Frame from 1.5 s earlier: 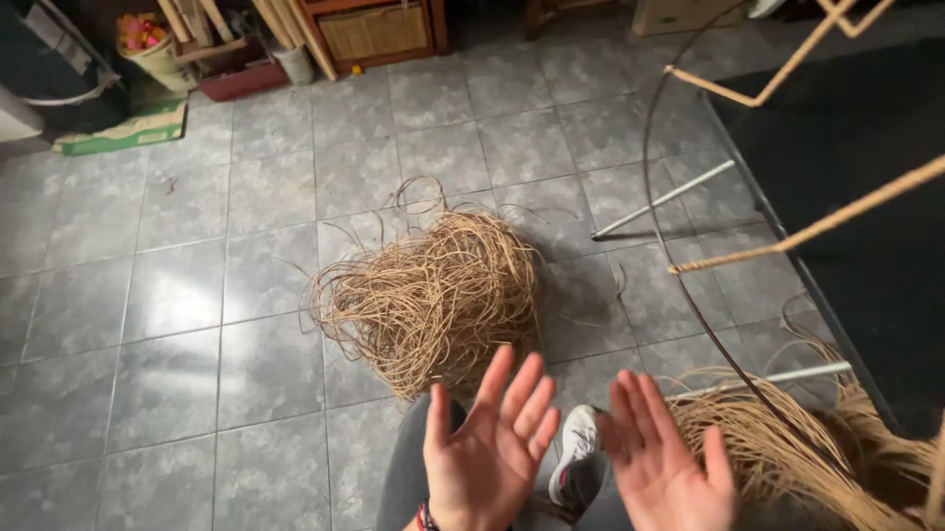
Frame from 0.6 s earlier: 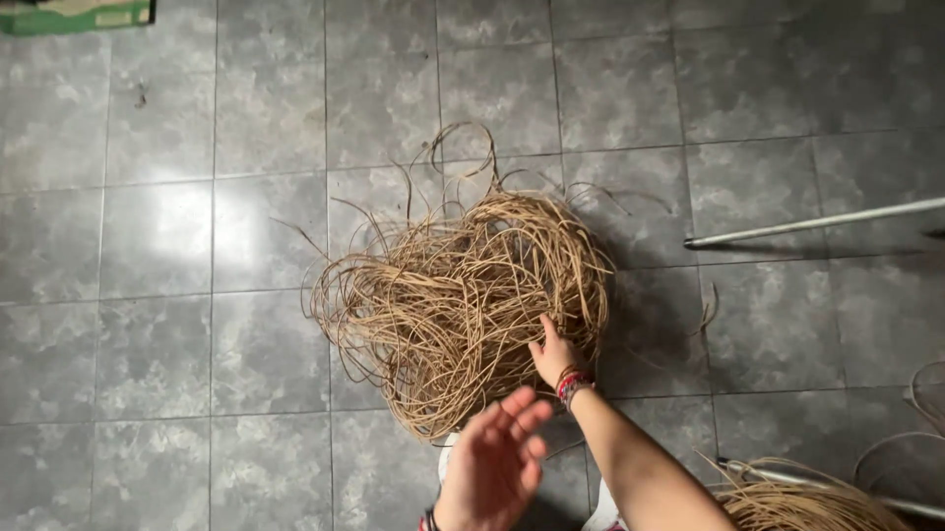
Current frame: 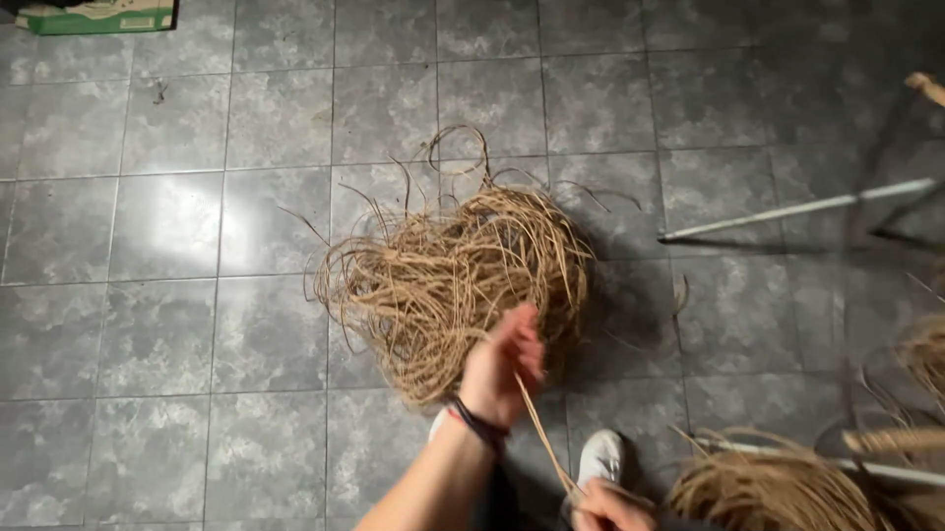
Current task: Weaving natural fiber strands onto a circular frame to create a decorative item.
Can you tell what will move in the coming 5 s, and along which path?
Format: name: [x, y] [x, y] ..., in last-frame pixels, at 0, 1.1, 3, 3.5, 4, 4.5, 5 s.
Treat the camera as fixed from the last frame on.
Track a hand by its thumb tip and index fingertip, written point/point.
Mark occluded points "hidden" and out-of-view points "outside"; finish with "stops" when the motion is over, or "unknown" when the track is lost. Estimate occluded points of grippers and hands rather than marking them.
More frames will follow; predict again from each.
pair of tan fiber strands: [543, 435] [544, 442] [614, 519] [679, 506] outside outside outside
left hand: [520, 312]/[531, 310] [562, 465]/[588, 500] [521, 445]/[538, 454] outside outside outside outside
right hand: [578, 499]/[609, 526] outside outside outside outside outside outside

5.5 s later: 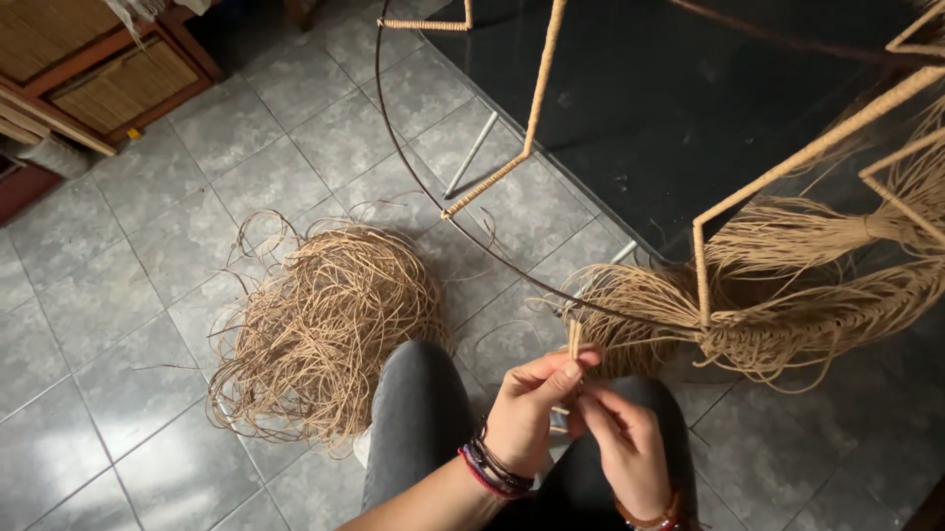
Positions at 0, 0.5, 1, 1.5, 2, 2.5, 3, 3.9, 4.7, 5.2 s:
pair of tan fiber strands: [574, 361] [526, 372] [441, 427] [452, 416] [442, 433] [450, 419] [547, 366] [537, 294] [530, 301] [520, 285]
left hand: [579, 370]/[598, 363] [499, 348]/[510, 345] [546, 421]/[545, 392] [560, 439]/[564, 364] [571, 453]/[566, 357] [565, 449]/[566, 356] [501, 356]/[494, 349] [563, 341]/[576, 315] [577, 380]/[574, 380] [608, 321]/[597, 298]
right hand: [584, 402]/[571, 403] [596, 422]/[579, 433] [595, 410]/[597, 413] [575, 409]/[583, 417] [577, 412]/[581, 420] [574, 425]/[582, 429] [624, 406]/[630, 411] [598, 305]/[597, 292] [588, 368]/[575, 355] [613, 351]/[622, 337]

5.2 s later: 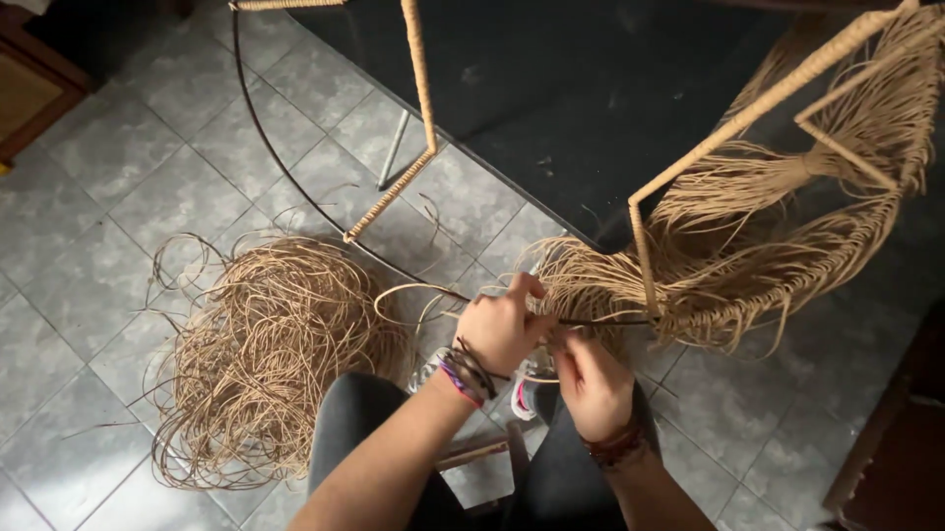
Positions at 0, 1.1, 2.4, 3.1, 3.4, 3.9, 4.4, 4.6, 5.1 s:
pair of tan fiber strands: [450, 295] [492, 311] [498, 313] [511, 353] [517, 333] [508, 311] [505, 317] stops
left hand: [550, 319]/[535, 295] [523, 370]/[534, 355] [532, 399]/[535, 418] [516, 418]/[508, 413] [527, 356]/[508, 341] [495, 264]/[493, 267] [486, 250]/[485, 259] [470, 343]/[463, 349] [499, 332]/[503, 310]
right hand: [559, 351]/[567, 335] [544, 346]/[537, 341] [530, 350]/[512, 336] [528, 356]/[510, 345] [535, 354]/[528, 355] [526, 361]/[515, 363] [519, 371]/[508, 380] [513, 374]/[497, 378] [508, 372]/[503, 383]

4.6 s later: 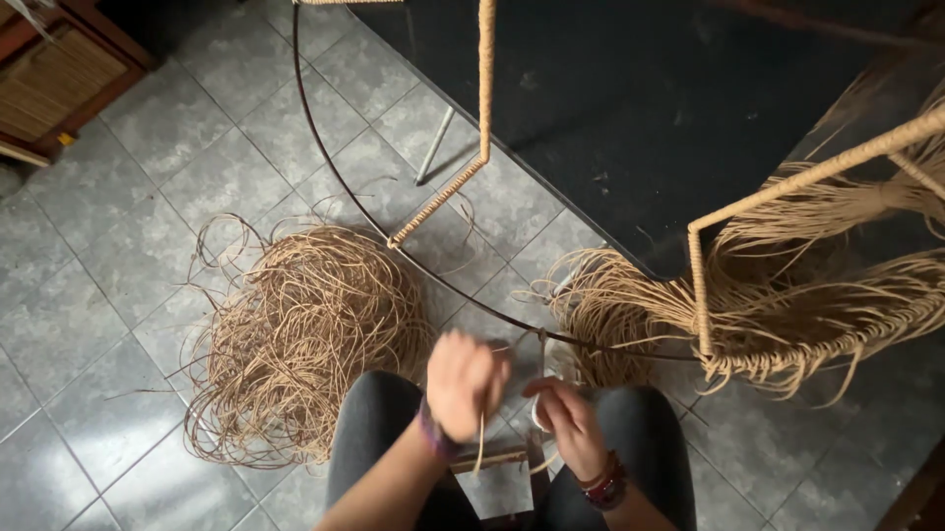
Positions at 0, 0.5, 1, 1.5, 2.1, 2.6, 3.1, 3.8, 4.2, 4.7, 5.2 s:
pair of tan fiber strands: [542, 342] [543, 334] [542, 329] [630, 357] hidden hidden hidden hidden hidden hidden hidden
pair of tan fiber strands: hidden hidden hidden hidden hidden hidden [336, 321] [278, 404] [363, 382] [348, 345] [400, 392]
left hand: [507, 359]/[498, 363] [536, 348]/[541, 324] [549, 335]/[547, 319] [617, 362]/[630, 346] [567, 408]/[580, 374] [360, 343]/[364, 340] [336, 344]/[324, 338] [303, 428]/[310, 414] [314, 414]/[325, 399] [317, 332]/[369, 349] [379, 324]/[377, 316]
right hand: [547, 391]/[529, 394] [540, 386]/[533, 397] [612, 347]/[617, 338] [617, 400]/[609, 381] [531, 430]/[519, 417] [375, 366]/[354, 340] [392, 338]/[383, 322] [379, 356]/[357, 341] [395, 329]/[386, 325] [350, 376]/[352, 378] [371, 467]/[366, 479]

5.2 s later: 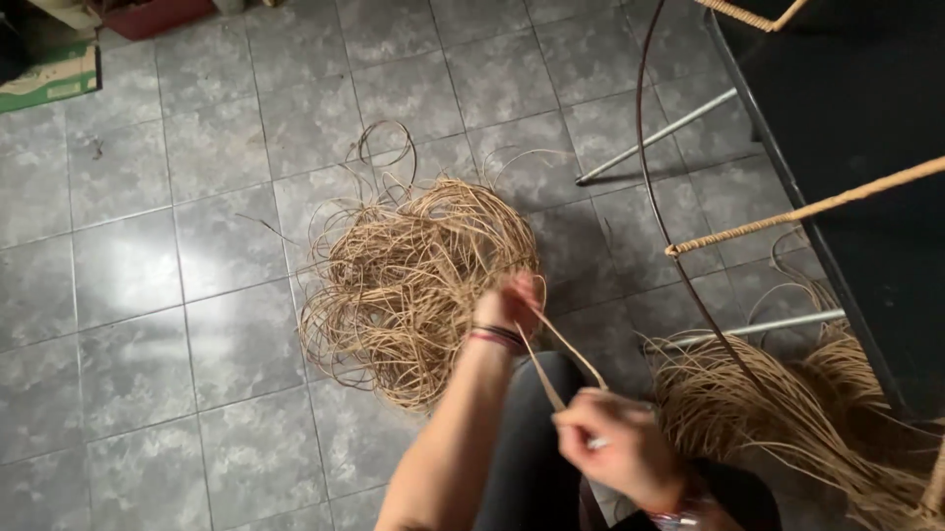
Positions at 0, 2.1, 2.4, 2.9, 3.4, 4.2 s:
pair of tan fiber strands: [552, 361] [550, 332] [577, 337] [635, 333] [636, 371] [766, 517]
left hand: [520, 287]/[524, 279] [621, 403]/[622, 415] [545, 321]/[545, 304] [636, 425]/[643, 443] [640, 391]/[649, 413] outside
right hand: [566, 419]/[563, 428] [557, 344]/[549, 344] [604, 363]/[605, 390] [629, 344]/[596, 344] [688, 435]/[654, 417] outside

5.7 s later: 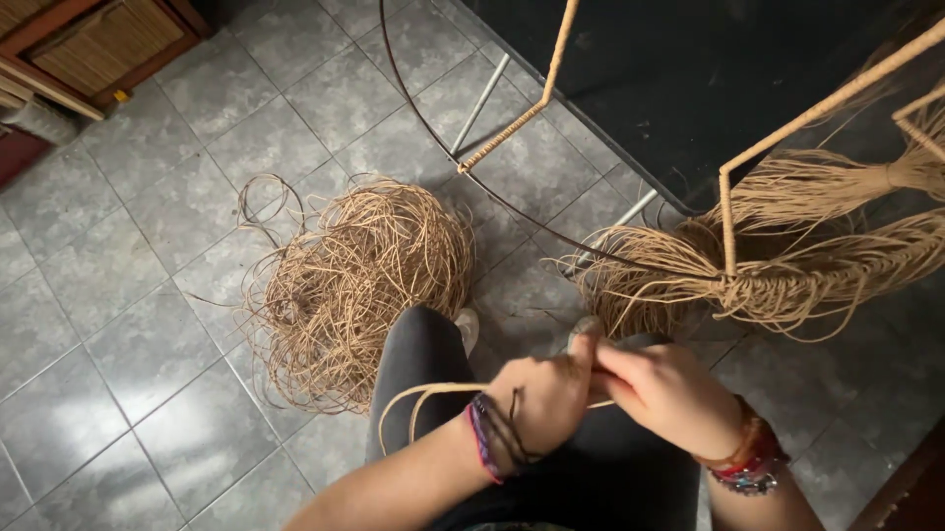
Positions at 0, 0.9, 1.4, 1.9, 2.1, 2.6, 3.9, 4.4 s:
pair of tan fiber strands: [465, 388] [556, 323] [592, 345] [476, 361] [467, 347] [448, 339] [533, 276] [516, 266]
left hand: [594, 393]/[588, 336] [476, 342]/[460, 318] [526, 356]/[530, 346] [599, 356]/[592, 354] [606, 337]/[586, 334] [583, 318]/[569, 319] [603, 345]/[595, 348] [636, 267]/[629, 258]
right hand: [601, 379]/[611, 383] [662, 360]/[668, 365] [657, 370]/[661, 376] [633, 361]/[646, 367] [640, 341]/[634, 342] [625, 332]/[629, 325] [621, 325]/[612, 310] [643, 306]/[652, 286]

